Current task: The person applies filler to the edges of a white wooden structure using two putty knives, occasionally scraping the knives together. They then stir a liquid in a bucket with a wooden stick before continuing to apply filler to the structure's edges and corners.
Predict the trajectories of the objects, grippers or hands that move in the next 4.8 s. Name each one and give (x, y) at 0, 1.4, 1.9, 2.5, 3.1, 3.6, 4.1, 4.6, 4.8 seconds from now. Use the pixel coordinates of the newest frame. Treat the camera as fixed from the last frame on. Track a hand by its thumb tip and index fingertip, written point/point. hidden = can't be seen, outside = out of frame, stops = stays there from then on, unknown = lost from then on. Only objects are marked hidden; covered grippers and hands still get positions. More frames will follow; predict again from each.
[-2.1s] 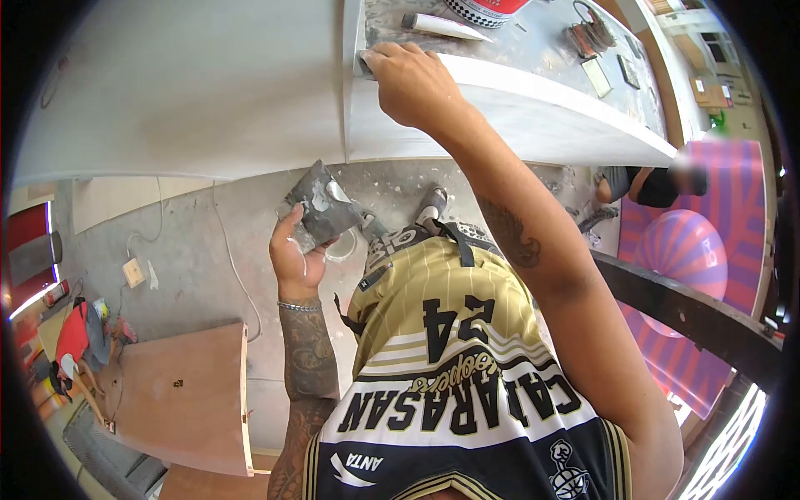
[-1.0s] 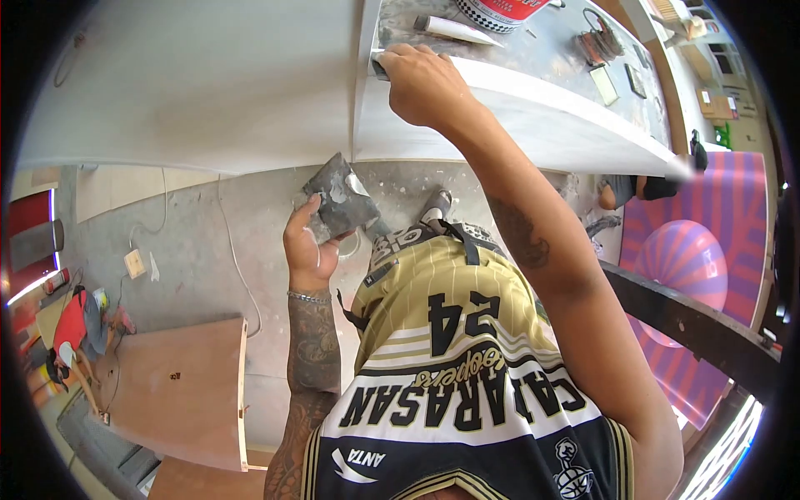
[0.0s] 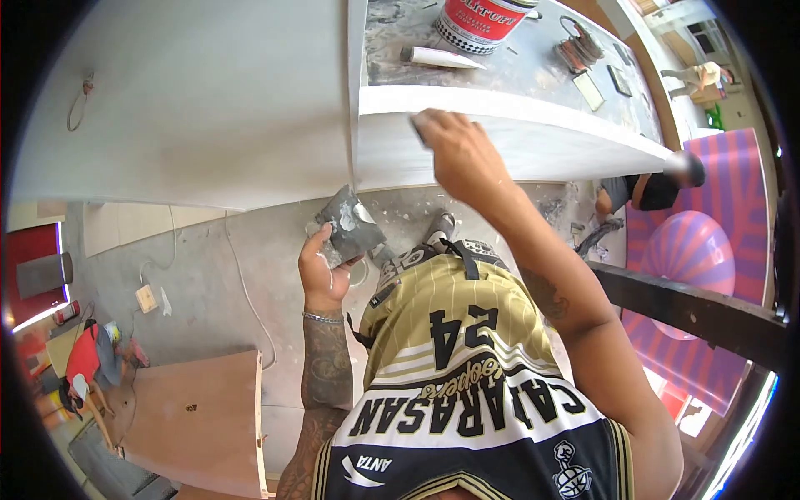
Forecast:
wide metal putty knife: (348, 225) (346, 223) (345, 221) (345, 210) (298, 208) (312, 233) (317, 234) stops
wide metal putty knife: (421, 129) (386, 82) (381, 101) (399, 223) (416, 169) (380, 160) (397, 126) (410, 108) (381, 112)
left hand: (324, 226)/(334, 215) (324, 221)/(330, 211) (323, 220)/(330, 210) (320, 211)/(336, 199) (279, 208)/(289, 193) (286, 237)/(293, 227) (294, 237)/(300, 226) stops
right hand: (442, 140)/(423, 121) (418, 97)/(393, 89) (412, 116)/(383, 108) (442, 247)/(397, 227) (460, 173)/(411, 167) (400, 166)/(378, 143) (413, 147)/(394, 120) (423, 127)/(418, 117) (401, 128)/(393, 120)

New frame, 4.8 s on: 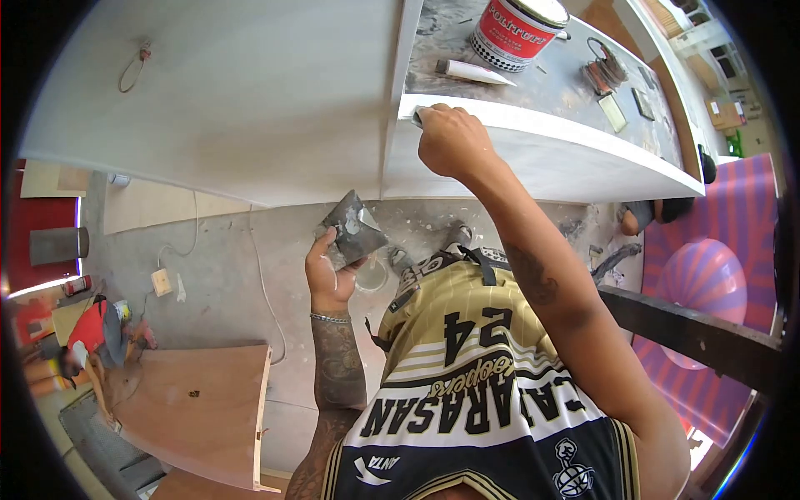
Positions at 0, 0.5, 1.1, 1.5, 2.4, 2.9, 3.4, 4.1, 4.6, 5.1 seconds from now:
wide metal putty knife: (352, 229) (358, 233) (364, 233) (390, 229) (415, 238) (450, 211) (466, 199) (397, 174) (405, 217) (394, 215)
wide metal putty knife: (419, 116) (459, 125) (454, 112) (421, 227) (419, 115) (469, 122) (515, 184) (522, 140) (492, 119) (497, 127)
left hand: (330, 229)/(336, 221) (337, 232)/(346, 222) (341, 232)/(351, 223) (368, 229)/(381, 220) (396, 254)/(396, 239) (430, 223)/(431, 209) (445, 199)/(455, 191) (379, 175)/(382, 157) (384, 217)/(388, 203) (375, 214)/(380, 202)
right hand: (436, 133)/(429, 125) (480, 142)/(460, 125) (468, 131)/(458, 122) (442, 244)/(395, 220) (447, 97)/(415, 107) (491, 104)/(465, 114) (537, 198)/(509, 172) (555, 158)/(521, 140) (515, 133)/(493, 115) (518, 141)/(499, 117)

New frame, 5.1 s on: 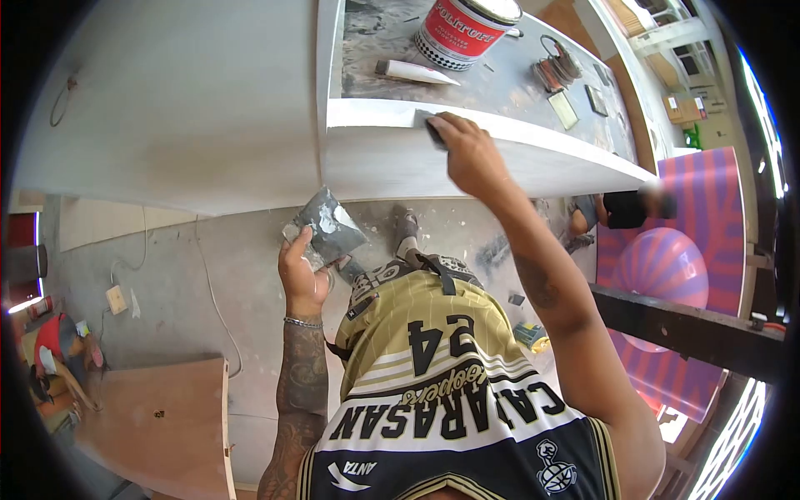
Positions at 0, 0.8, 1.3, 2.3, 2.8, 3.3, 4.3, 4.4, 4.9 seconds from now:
wide metal putty knife: (326, 227) (331, 227) (324, 232) (333, 232) (331, 234) (342, 233) (358, 221) (356, 220) (313, 194)
wide metal putty knife: (434, 130) (488, 124) (425, 136) (386, 136) (447, 141) (442, 122) (454, 133) (415, 154) (493, 188)
left hand: (306, 229)/(312, 214) (311, 226)/(318, 215) (305, 229)/(310, 218) (311, 229)/(315, 218) (312, 231)/(319, 220) (322, 230)/(328, 220) (338, 216)/(347, 203) (337, 216)/(347, 205) (297, 191)/(312, 177)
right hand: (456, 144)/(436, 119) (494, 143)/(485, 125) (450, 155)/(432, 130) (401, 154)/(400, 137) (470, 162)/(463, 135) (449, 139)/(450, 129) (457, 157)/(454, 135) (427, 184)/(413, 155) (485, 208)/(496, 177)

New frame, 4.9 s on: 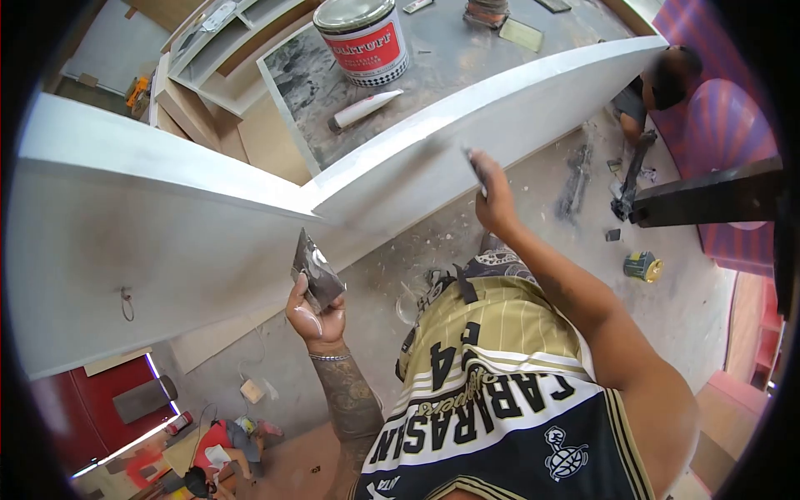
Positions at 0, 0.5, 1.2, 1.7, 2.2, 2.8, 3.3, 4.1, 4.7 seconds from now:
wide metal putty knife: (316, 272) (366, 270) (376, 256) (449, 201) (471, 190) (424, 192) (423, 197) (395, 206) (402, 205)
wide metal putty knife: (475, 171) (403, 211) (415, 194) (508, 200) (547, 93) (486, 94) (518, 78) (444, 106) (423, 122)
left hand: (303, 277)/(309, 261) (350, 275)/(357, 263) (363, 261)/(369, 247) (460, 225)/(448, 197) (470, 206)/(462, 190) (417, 200)/(418, 187) (411, 204)/(414, 193) (384, 215)/(387, 204) (395, 215)/(397, 205)
right hand: (482, 192)/(467, 161) (427, 230)/(400, 203) (437, 213)/(415, 182) (521, 191)/(512, 191) (566, 111)/(545, 91) (512, 103)/(487, 87) (535, 92)/(522, 83) (472, 111)/(447, 99) (446, 109)/(418, 116)

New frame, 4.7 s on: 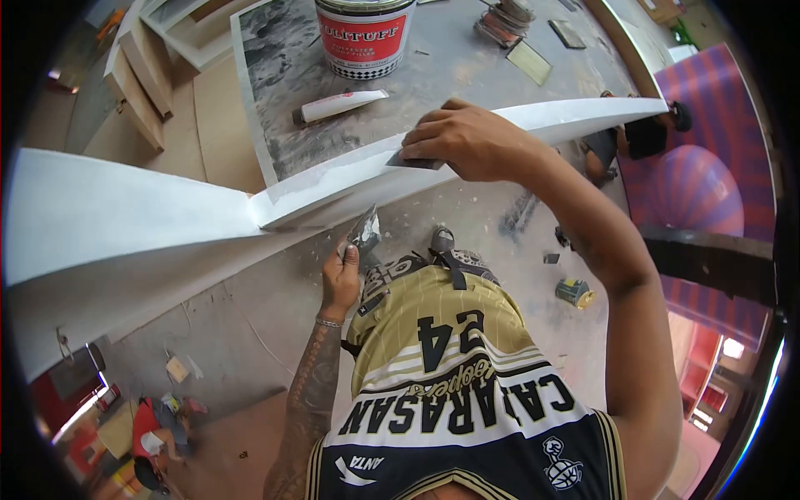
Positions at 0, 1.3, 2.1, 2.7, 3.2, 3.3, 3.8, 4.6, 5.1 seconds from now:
wide metal putty knife: (361, 234) (446, 214) (369, 239) (361, 232) (389, 226) (390, 229) (390, 229) (347, 256) (360, 260)
wide metal putty knife: (414, 159) (528, 149) (438, 142) (534, 121) (548, 125) (538, 125) (383, 228) (469, 160) (441, 247)
left hand: (353, 246)/(355, 231) (425, 220)/(433, 207) (355, 248)/(359, 233) (347, 244)/(352, 233) (375, 234)/(378, 220) (374, 236)/(379, 227) (375, 230)/(395, 224) (324, 253)/(337, 234) (341, 248)/(357, 234)
right hand: (444, 150)/(410, 150) (545, 161)/(531, 140) (454, 160)/(453, 143) (541, 147)/(529, 122) (554, 152)/(546, 125) (545, 151)/(537, 126) (429, 272)/(398, 237) (451, 183)/(452, 150) (462, 269)/(445, 248)

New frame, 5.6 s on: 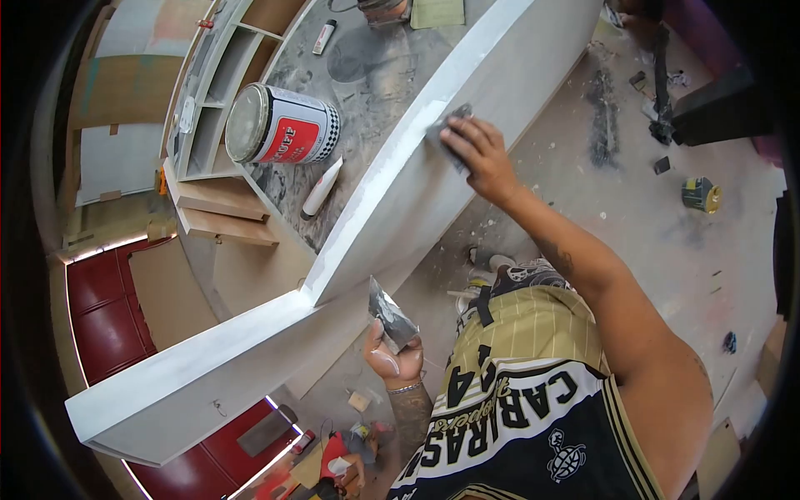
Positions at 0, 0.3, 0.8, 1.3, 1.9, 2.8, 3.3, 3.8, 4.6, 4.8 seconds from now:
wide metal putty knife: (391, 315) (383, 310) (358, 311) (364, 305) (483, 287) (649, 301) (707, 274) (680, 267) (588, 247) (584, 264)
wide metal putty knife: (450, 135) (454, 140) (402, 204) (391, 303) (518, 248) (696, 273) (697, 332) (707, 358) (627, 282) (611, 280)
left hand: (374, 323)/(377, 308) (368, 318)/(373, 302) (341, 315)/(346, 299) (353, 311)/(360, 296) (462, 275)/(472, 270) (644, 317)/(642, 299) (699, 284)/(706, 269) (673, 263)/(678, 281) (577, 232)/(589, 233) (576, 245)/(585, 246)
right hand: (468, 155)/(446, 134) (464, 166)/(445, 139) (417, 228)/(390, 207) (421, 310)/(375, 302) (546, 270)/(521, 250) (702, 275)/(700, 265) (706, 318)/(697, 332) (709, 343)/(717, 340) (629, 302)/(628, 281) (620, 292)/(616, 269)

